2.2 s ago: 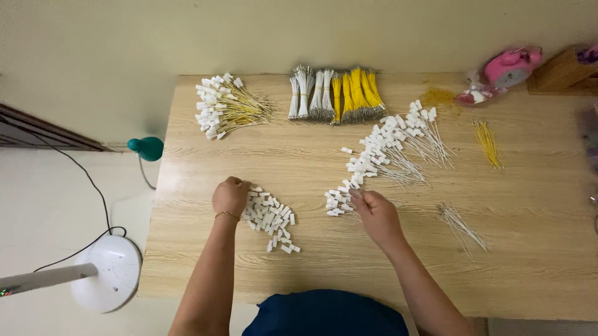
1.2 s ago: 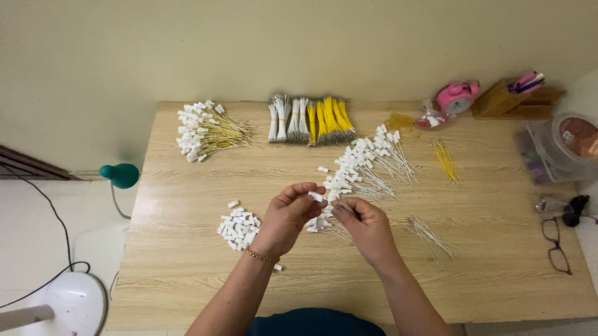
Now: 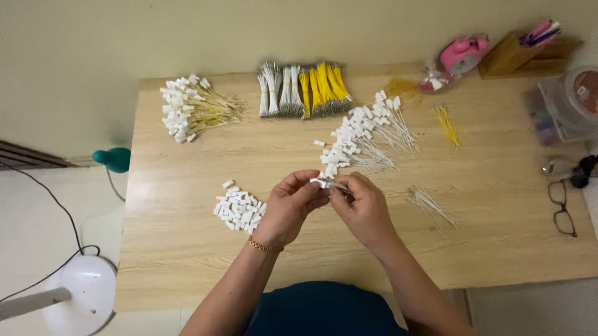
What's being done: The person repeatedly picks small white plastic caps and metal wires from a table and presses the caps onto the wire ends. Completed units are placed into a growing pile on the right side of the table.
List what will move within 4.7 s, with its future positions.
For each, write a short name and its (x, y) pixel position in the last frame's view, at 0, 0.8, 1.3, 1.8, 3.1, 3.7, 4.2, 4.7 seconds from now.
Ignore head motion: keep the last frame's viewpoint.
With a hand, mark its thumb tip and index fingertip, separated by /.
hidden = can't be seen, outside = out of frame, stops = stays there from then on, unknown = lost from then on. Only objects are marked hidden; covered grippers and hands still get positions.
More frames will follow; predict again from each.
small bunch of white wires: (341, 188) (408, 235) (391, 231) (387, 210) (386, 208) (379, 212) (373, 209) (350, 208)
white plastic cap: hidden (392, 253) (378, 230) (356, 201) (357, 205) (356, 208) (356, 205) (334, 207)
left hand: (316, 185)/(317, 174) (320, 189)/(323, 178) (346, 232)/(347, 212) (351, 202)/(355, 194) (346, 200)/(352, 194) (344, 201)/(348, 199) (343, 201)/(344, 201) (265, 179)/(258, 168)
right hand: (331, 192)/(333, 189) (406, 238)/(402, 230) (383, 236)/(385, 230) (388, 214)/(383, 213) (377, 218)/(378, 213) (374, 218)/(374, 213) (367, 215)/(367, 213) (352, 213)/(352, 215)

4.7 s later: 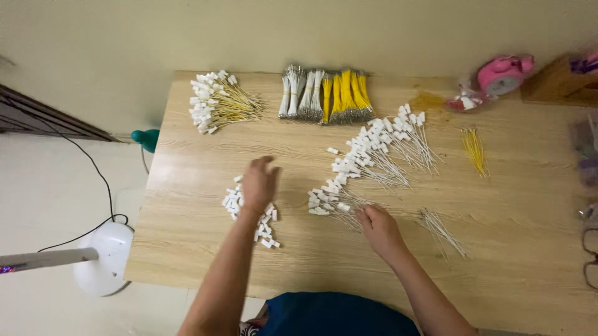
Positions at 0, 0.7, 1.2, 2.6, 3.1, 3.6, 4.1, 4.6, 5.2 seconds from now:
small bunch of white wires: (360, 209) (368, 193) (381, 201) (377, 203) (352, 195) (351, 193) (363, 200) (363, 203) (362, 214)
white plastic cap: hidden (238, 178) (339, 188) (349, 195) (340, 193) hidden hidden hidden hidden
white plastic cap: hidden hidden hidden hidden hidden hidden hidden (331, 200) (342, 207)
left hand: (280, 170)/(274, 158) (237, 182)/(238, 177) (331, 184)/(333, 175) (337, 193)/(339, 187) (337, 193)/(334, 186) (275, 210)/(266, 207) (267, 218)/(264, 217) (327, 204)/(326, 196) (335, 205)/(337, 200)
right hand: (361, 215)/(360, 217) (363, 196)/(363, 195) (366, 203)/(364, 198) (364, 208)/(364, 205) (349, 204)/(349, 199) (351, 197)/(350, 193) (355, 205)/(356, 201) (352, 208)/(351, 202) (356, 221)/(355, 218)

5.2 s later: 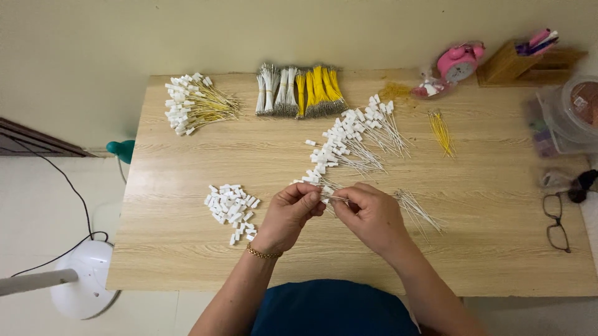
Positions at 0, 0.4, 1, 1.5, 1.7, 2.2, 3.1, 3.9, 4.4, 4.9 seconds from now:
small bunch of white wires: (340, 198) (339, 196) (331, 198) (334, 188) (329, 189) (327, 191) (340, 194) (334, 194) (327, 191) (334, 177)
white plastic cap: (323, 196) (321, 196) (316, 197) (311, 219) stops
white plastic cap: hidden hidden hidden hidden (286, 189) (313, 188) (315, 192) (319, 193) (314, 190) hidden
left hand: (317, 194)/(318, 190) (314, 191)/(317, 191) (309, 197)/(303, 189) (259, 204)/(256, 203) (284, 193)/(285, 185) (310, 188)/(315, 182) (307, 186)/(313, 189) (311, 189)/(314, 193) (308, 184)/(311, 189) (257, 210)/(253, 202)
right hand: (335, 204)/(333, 202) (334, 203)/(331, 197) (329, 204)/(327, 200) (330, 194)/(332, 185) (329, 193)/(328, 190) (333, 196)/(327, 193) (332, 202)/(331, 197) (328, 200)/(328, 198) (322, 194)/(321, 193) (334, 182)/(331, 180)

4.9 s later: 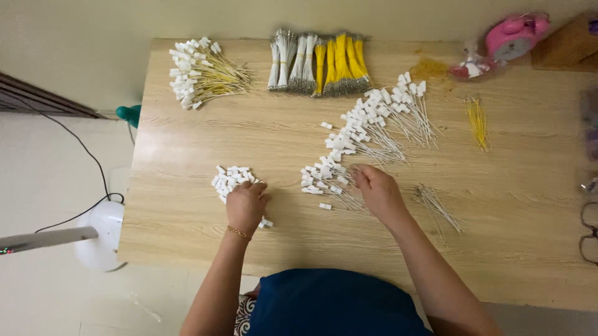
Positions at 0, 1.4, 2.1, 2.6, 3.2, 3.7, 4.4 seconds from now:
small bunch of white wires: (355, 171) (357, 203) (352, 200) (355, 195) (345, 184) (359, 165) (357, 188)
left hand: (268, 196)/(265, 187) (331, 200)/(329, 184) (322, 194)/(326, 187) (325, 190)/(327, 184) (335, 188)/(329, 176) (262, 189)/(257, 185) (327, 176)/(340, 173)
right hand: (355, 177)/(352, 173) (350, 209)/(350, 201) (354, 208)/(349, 203) (350, 202)/(349, 195) (347, 191)/(343, 187) (356, 171)/(362, 159) (361, 194)/(356, 189)

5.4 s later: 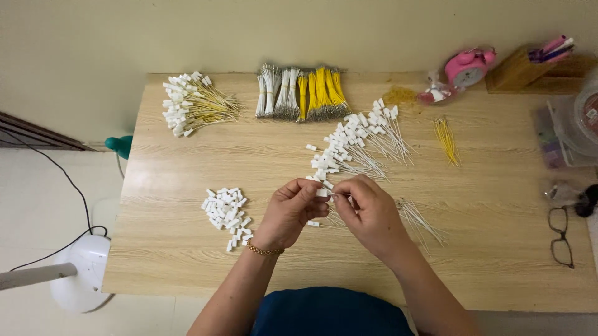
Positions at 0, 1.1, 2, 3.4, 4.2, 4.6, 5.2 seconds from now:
loose bunch of white wires: (419, 221) (419, 221) (416, 210) (357, 189) (347, 185) (348, 185) (354, 184)
left hand: (311, 186)/(317, 187) (296, 194)/(295, 188) (285, 207)/(287, 199) (296, 205)/(294, 197) (327, 185)/(330, 182) (325, 183)/(328, 184) (306, 173)/(315, 171)
right hand: (336, 198)/(334, 195) (355, 181)/(353, 177) (427, 189)/(416, 199) (346, 198)/(348, 197) (335, 191)/(339, 189) (335, 188)/(342, 190) (339, 189)/(342, 194)

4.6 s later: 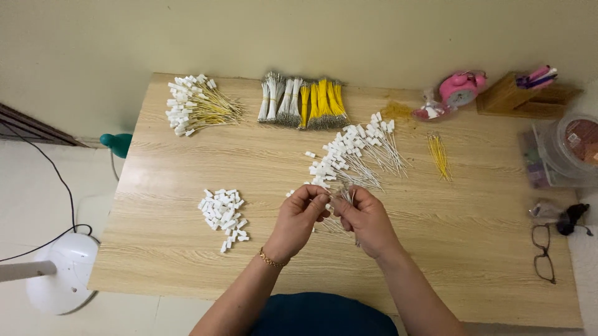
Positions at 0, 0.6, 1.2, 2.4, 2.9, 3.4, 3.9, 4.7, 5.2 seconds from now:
loose bunch of white wires: (348, 199) (354, 198) (348, 198) (342, 196) (340, 197) (346, 183) (355, 188) (352, 192) (353, 203)
white plastic cap: hidden (317, 194) (321, 195) (329, 193) hidden hidden hidden hidden hidden
pile of white plastic caps: (222, 213) (222, 213) (222, 213) (222, 213) (233, 201) (259, 198) (258, 203) stops
left hand: (324, 196)/(326, 196) (305, 185)/(314, 183) (309, 193)/(315, 183) (298, 195)/(293, 183) (252, 197)/(229, 184) (266, 199)/(262, 190) (272, 174)/(270, 164) (320, 193)/(320, 181) (318, 195)/(321, 183)
right hand: (334, 201)/(340, 204) (338, 202)/(341, 207) (337, 203)/(337, 211) (341, 200)/(342, 206) (335, 202)/(338, 197) (342, 186)/(340, 184) (350, 192)/(350, 188) (339, 198)/(340, 194) (342, 207)/(345, 202)

